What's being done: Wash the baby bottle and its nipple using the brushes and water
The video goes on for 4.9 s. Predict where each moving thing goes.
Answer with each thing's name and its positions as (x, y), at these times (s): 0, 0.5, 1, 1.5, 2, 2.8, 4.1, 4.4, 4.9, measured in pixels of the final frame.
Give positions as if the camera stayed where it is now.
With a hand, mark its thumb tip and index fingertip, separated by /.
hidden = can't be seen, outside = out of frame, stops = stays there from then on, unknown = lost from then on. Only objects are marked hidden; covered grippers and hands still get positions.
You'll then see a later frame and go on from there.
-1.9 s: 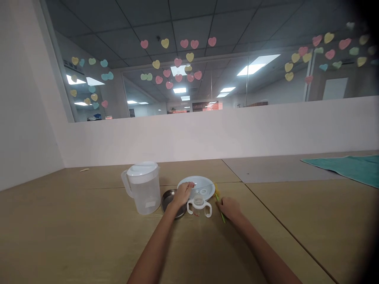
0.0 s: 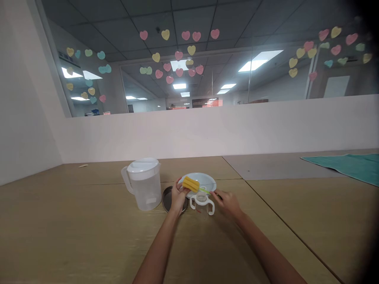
yellow sponge brush with green handle: (200, 189) (204, 182) (201, 188) (204, 189) (205, 185) (208, 184) (207, 181) (204, 181) (202, 185)
bottle straw with white weighted ball: (180, 187) (182, 191) (180, 192) (174, 188) (174, 188) (178, 204) stops
clear bottle cap: hidden hidden hidden hidden hidden (191, 187) (190, 179) (186, 174) (187, 175)
left hand: (190, 187)/(182, 177) (186, 186)/(176, 178) (185, 186)/(174, 178) (178, 183)/(168, 178) (176, 181)/(162, 176) (174, 189)/(171, 183) (190, 181)/(195, 172) (188, 180)/(193, 166) (184, 181)/(195, 165)
right hand: (212, 191)/(213, 195) (215, 188)/(216, 191) (211, 190)/(210, 194) (213, 191)/(214, 194) (214, 188)/(215, 191) (216, 185)/(217, 189) (219, 186)/(218, 187) (217, 188)/(216, 187) (215, 190)/(213, 191)

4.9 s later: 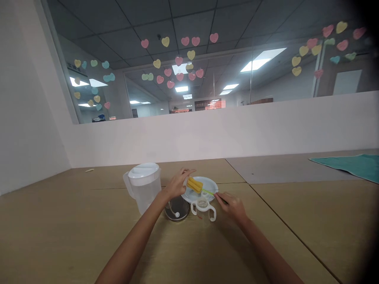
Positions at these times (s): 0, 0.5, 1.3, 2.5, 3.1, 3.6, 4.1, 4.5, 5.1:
yellow sponge brush with green handle: (204, 190) (202, 190) (212, 184) (211, 184) (204, 184) (209, 183) (212, 183) stops
clear bottle cap: (187, 181) (190, 185) (175, 188) (175, 195) stops
clear silicone nipple: hidden hidden (197, 194) (195, 193) (190, 184) (175, 192) (177, 198) hidden hidden
left hand: (186, 186)/(196, 170) (190, 176)/(192, 171) (177, 186)/(177, 181) (197, 192)/(194, 191) (189, 186)/(188, 184) (175, 192)/(176, 188) (179, 198)/(181, 192) (204, 190)/(203, 191) (206, 196)/(205, 195)
right hand: (217, 196)/(215, 196) (217, 199)/(215, 196) (221, 189)/(222, 192) (221, 189)/(222, 190) (216, 194)/(215, 191) (220, 191)/(220, 190) (221, 190)/(222, 191) stops

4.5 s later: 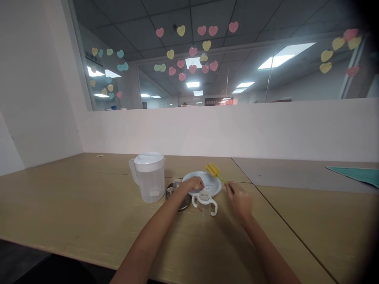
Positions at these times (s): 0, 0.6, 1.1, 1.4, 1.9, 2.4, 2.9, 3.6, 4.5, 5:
yellow sponge brush with green handle: (220, 177) (219, 178) (210, 180) (214, 178) (212, 181) (213, 178) (215, 172) (206, 188) (210, 190) (227, 179)
baby bottle with white handles: (204, 206) (204, 206) (204, 206) (204, 206) (204, 206) (209, 207) (207, 207) (179, 186) (183, 185) (172, 182)
white bottle collar ring: (207, 189) (206, 187) (197, 179) (180, 182) (180, 196) stops
left hand: (206, 184)/(205, 185) (208, 190)/(207, 189) (195, 181)/(197, 179) (181, 186)/(181, 183) (182, 196)/(181, 186) (212, 214)/(204, 188) (213, 216)/(206, 198) (185, 187)/(179, 179) (184, 187)/(189, 180) (176, 185)/(179, 177)
right hand: (228, 184)/(228, 184) (227, 184)/(227, 185) (222, 187)/(228, 193) (225, 187)/(231, 193) (223, 187)/(229, 195) (224, 187)/(228, 193) (227, 180)/(226, 186) (220, 187)/(223, 196) (223, 186)/(226, 195) (241, 182)/(240, 185)

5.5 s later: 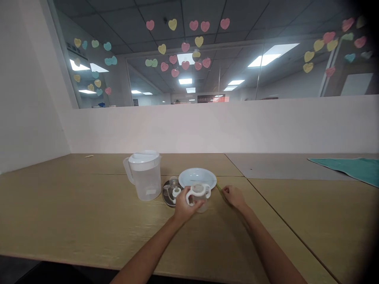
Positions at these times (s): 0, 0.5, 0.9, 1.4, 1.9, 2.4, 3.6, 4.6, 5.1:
baby bottle with white handles: (198, 197) (208, 205) stops
bottle straw with white weighted ball: (169, 196) (169, 196) (169, 196) (167, 201) (166, 168) (174, 177) (173, 180) stops
thin wire straw brush: (200, 180) (200, 180) (200, 180) (194, 183) (190, 170) (187, 152) (172, 169) (170, 169) (168, 168)
left hand: (202, 200)/(195, 190) (207, 210)/(203, 193) (170, 188)/(170, 189) (170, 190)/(170, 192) (177, 175)/(178, 174) (188, 181)/(191, 181) stops
right hand: (223, 189)/(223, 193) (219, 190)/(222, 195) (211, 179)/(214, 176) (215, 185)/(214, 178) (203, 174)/(202, 175) (207, 152)/(206, 159) (189, 166)/(192, 174) (194, 164)/(197, 173) (196, 163)/(199, 174)

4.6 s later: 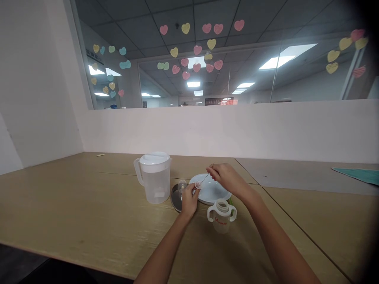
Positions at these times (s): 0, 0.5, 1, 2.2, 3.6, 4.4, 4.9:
thin wire straw brush: (207, 176) (209, 175) hidden (207, 174) (200, 171) (205, 168) (202, 170)
right hand: (208, 167)/(211, 178) (210, 167)/(214, 179) (198, 178)/(202, 187) (200, 169)/(202, 178) (201, 174)/(203, 173) (204, 171)/(206, 170) (203, 176)/(204, 178)

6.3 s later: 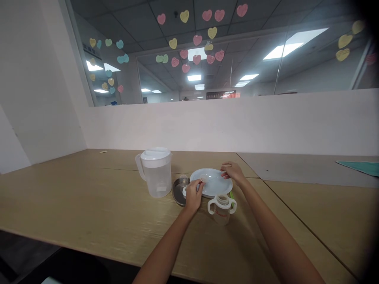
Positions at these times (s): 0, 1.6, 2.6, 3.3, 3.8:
bottle straw with white weighted ball: (202, 182) (213, 181) (219, 174) (220, 182) (222, 202)
white bottle collar ring: (185, 191) (189, 191) (188, 184) (189, 182) (191, 174)
thin wire straw brush: (218, 175) (208, 186) stops
left hand: (204, 183)/(206, 181) (185, 178)/(189, 179) (184, 182)/(186, 179) (187, 181)/(189, 178) (190, 178)/(191, 175)
right hand: (222, 169)/(221, 165) (217, 180)/(212, 182) (215, 168)/(211, 170) (222, 185)/(211, 175) (220, 207)/(213, 188)

